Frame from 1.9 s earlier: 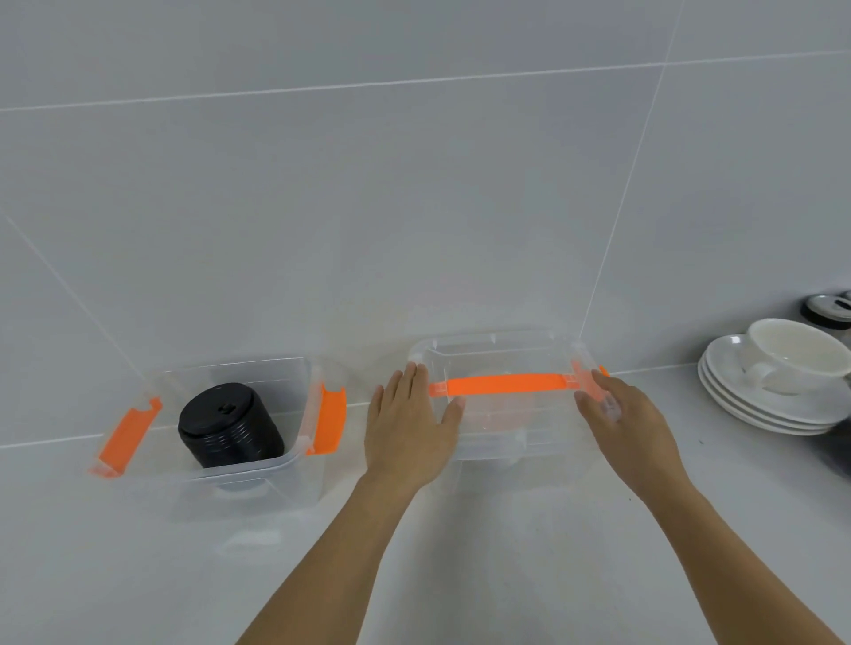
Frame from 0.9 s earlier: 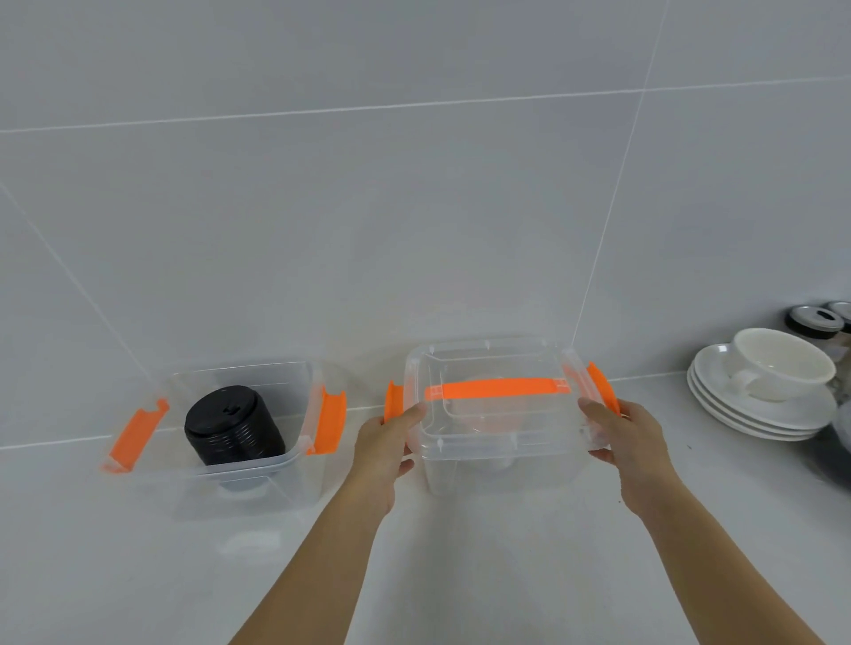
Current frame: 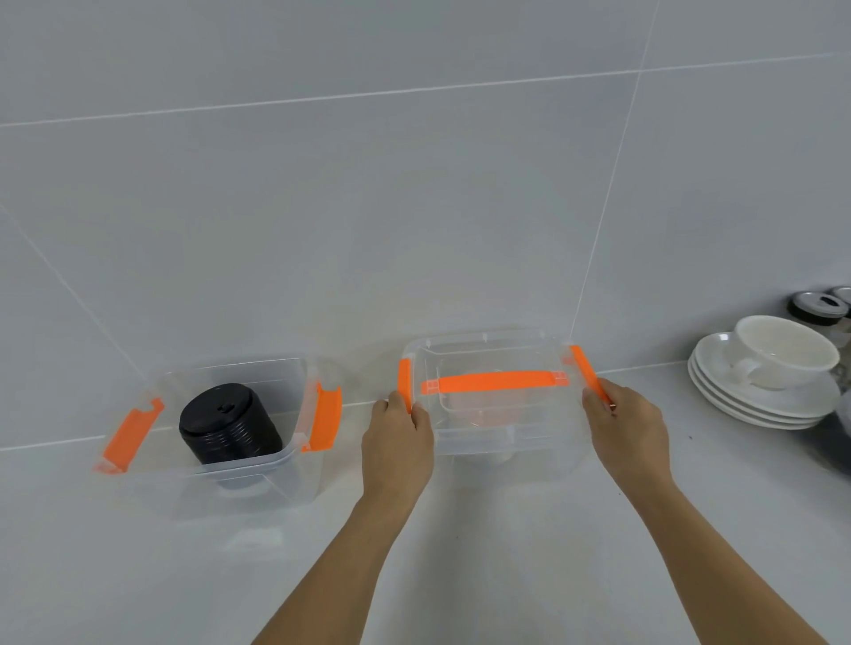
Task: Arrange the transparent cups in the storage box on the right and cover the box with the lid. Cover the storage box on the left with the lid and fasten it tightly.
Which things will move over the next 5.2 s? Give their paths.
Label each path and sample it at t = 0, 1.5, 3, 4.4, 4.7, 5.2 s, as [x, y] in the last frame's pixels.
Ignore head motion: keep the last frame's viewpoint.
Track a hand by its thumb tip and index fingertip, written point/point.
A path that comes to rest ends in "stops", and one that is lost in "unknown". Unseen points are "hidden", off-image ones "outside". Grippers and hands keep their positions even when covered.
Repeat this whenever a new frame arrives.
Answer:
clear plastic lid with orange handle: hidden hidden outside outside [41, 552] [106, 442]
left hand: [410, 396]/[410, 409] outside outside outside outside outside
right hand: [596, 389]/[602, 418] [233, 405]/[276, 271] outside [109, 527]/[120, 539] [160, 450]/[160, 474] [236, 396]/[234, 417]

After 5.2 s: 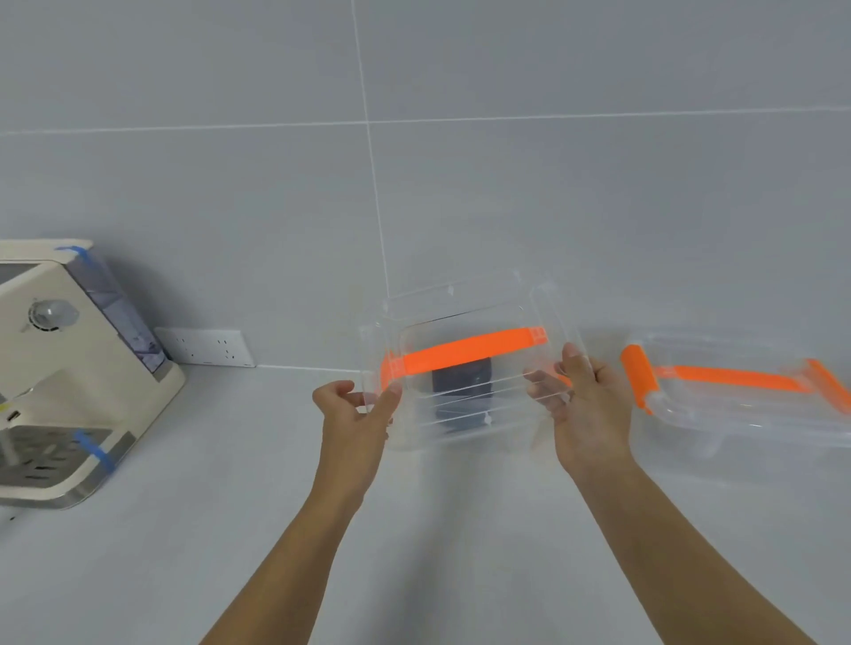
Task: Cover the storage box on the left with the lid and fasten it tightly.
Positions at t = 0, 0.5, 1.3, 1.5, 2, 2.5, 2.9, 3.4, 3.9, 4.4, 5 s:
clear plastic lid with orange handle: [468, 359] [477, 348] [476, 342] [475, 343] [469, 356] [470, 372] stops
left hand: [395, 378]/[355, 378] [396, 361]/[388, 360] [402, 334]/[391, 325] [405, 334]/[396, 330] [391, 355]/[399, 374] [401, 360]/[407, 368] [393, 371]/[397, 378] [402, 355]/[357, 353] [406, 361]/[400, 377] [401, 350]/[395, 371] [399, 350]/[398, 353]
right hand: [567, 342]/[563, 358] [560, 351]/[561, 357] [544, 351]/[543, 351] [545, 350]/[544, 354] [541, 360]/[538, 363] [542, 367]/[546, 345] [543, 378]/[543, 354] [545, 371]/[561, 361] [533, 368]/[534, 375] [542, 356]/[543, 372] [545, 361]/[546, 336]

